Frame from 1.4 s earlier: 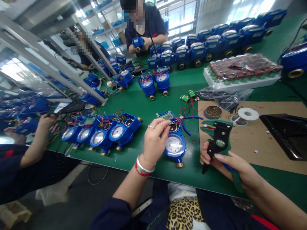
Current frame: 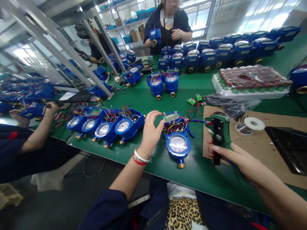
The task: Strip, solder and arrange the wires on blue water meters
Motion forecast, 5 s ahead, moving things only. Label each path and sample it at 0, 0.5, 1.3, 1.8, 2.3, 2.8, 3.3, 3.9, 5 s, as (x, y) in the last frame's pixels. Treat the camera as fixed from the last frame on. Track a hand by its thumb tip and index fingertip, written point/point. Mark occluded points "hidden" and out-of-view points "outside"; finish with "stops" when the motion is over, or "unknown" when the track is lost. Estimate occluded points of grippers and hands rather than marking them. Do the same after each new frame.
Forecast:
green and black wire stripper: (219, 139) (209, 152) (210, 146) stops
left hand: (164, 120)/(163, 115) (168, 120)/(166, 114) (171, 120)/(168, 106) (175, 121)/(169, 114) (175, 120)/(170, 115) (170, 122)/(170, 116) (167, 123)/(173, 121) (172, 119)/(175, 121) (172, 119)/(173, 121)
right hand: (212, 148)/(209, 144) (211, 147)/(210, 137) (176, 113)/(171, 109) (180, 108)/(174, 104) (182, 106)/(177, 103) stops

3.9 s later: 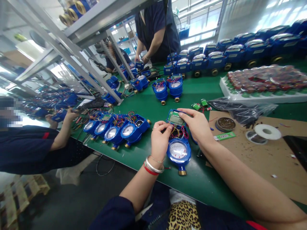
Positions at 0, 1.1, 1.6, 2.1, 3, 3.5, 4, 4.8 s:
green and black wire stripper: (202, 155) (202, 155) (202, 155) (202, 155) (202, 155) (212, 157) (225, 155) (178, 147)
left hand: (172, 125)/(174, 128) (171, 126)/(172, 128) (168, 127)/(169, 130) (164, 127)/(167, 132) (172, 128)/(174, 128) (173, 128)/(176, 130) (169, 129)/(172, 131) (170, 135)/(175, 137)
right hand: (180, 113)/(177, 109) (180, 113)/(176, 109) (180, 113)/(176, 110) (177, 115)/(171, 114) (176, 115)/(172, 116) (212, 156)/(210, 145) (235, 167)/(228, 157) (191, 157)/(184, 157)

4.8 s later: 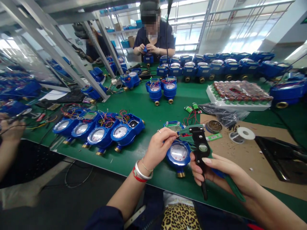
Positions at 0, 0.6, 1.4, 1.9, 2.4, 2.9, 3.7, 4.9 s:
green and black wire stripper: (202, 151) (201, 151) (224, 149) (223, 159) (227, 164) stops
blue water meter with exposed wires: (178, 148) (178, 148) (179, 148) (179, 148) (175, 148) (166, 156) (173, 154) (172, 155)
left hand: (175, 137)/(180, 139) (176, 137)/(179, 139) (174, 136)/(177, 138) (174, 136)/(176, 138) (170, 150)/(159, 138) (161, 154)/(163, 138) (177, 155)/(177, 154) (169, 152)/(171, 153)
right hand: (203, 160)/(193, 160) (199, 158)/(192, 161) (217, 158)/(206, 151) (216, 160)/(214, 151) (182, 150)/(182, 142) (196, 160)/(191, 166) (186, 141)/(182, 134) (186, 155)/(178, 149)

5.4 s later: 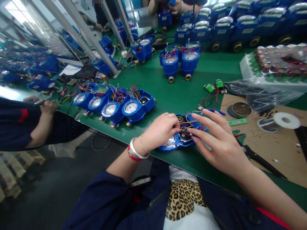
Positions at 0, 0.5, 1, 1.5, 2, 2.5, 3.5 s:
left hand: (181, 131)/(177, 131) (177, 128)/(179, 130) (174, 125)/(179, 125) (177, 121)/(179, 125) (174, 121)/(177, 127) (180, 123)/(180, 128) (179, 124)/(180, 124)
right hand: (196, 138)/(189, 132) (197, 138)/(192, 125) (197, 140)/(192, 130) (197, 141)/(189, 129) (196, 148)/(190, 143) (202, 114)/(196, 109) (194, 113)/(191, 113)

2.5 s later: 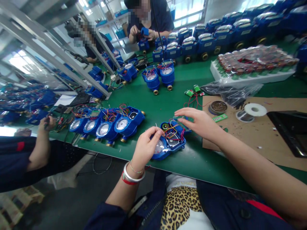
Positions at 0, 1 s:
right hand: (180, 119)/(175, 116) (174, 119)/(172, 120)

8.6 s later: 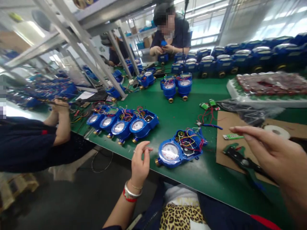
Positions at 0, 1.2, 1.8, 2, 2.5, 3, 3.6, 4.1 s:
white spool of solder wire: (275, 133) (275, 133) (275, 133) (275, 131) (270, 132) (271, 130) (248, 159) (262, 133)
left hand: (147, 150)/(148, 143) (167, 151)/(170, 146) (166, 151)/(167, 145) (164, 147)/(163, 141) (159, 148)/(158, 141) (178, 155)/(185, 144) (244, 195)/(247, 187) (204, 183)/(214, 175)
right hand: (247, 139)/(236, 130) (194, 127)/(196, 131) (247, 129)/(239, 119) (295, 133)/(284, 124) (270, 129)/(264, 119) (282, 128)/(288, 123) (269, 152)/(264, 157) (262, 127)/(280, 129)

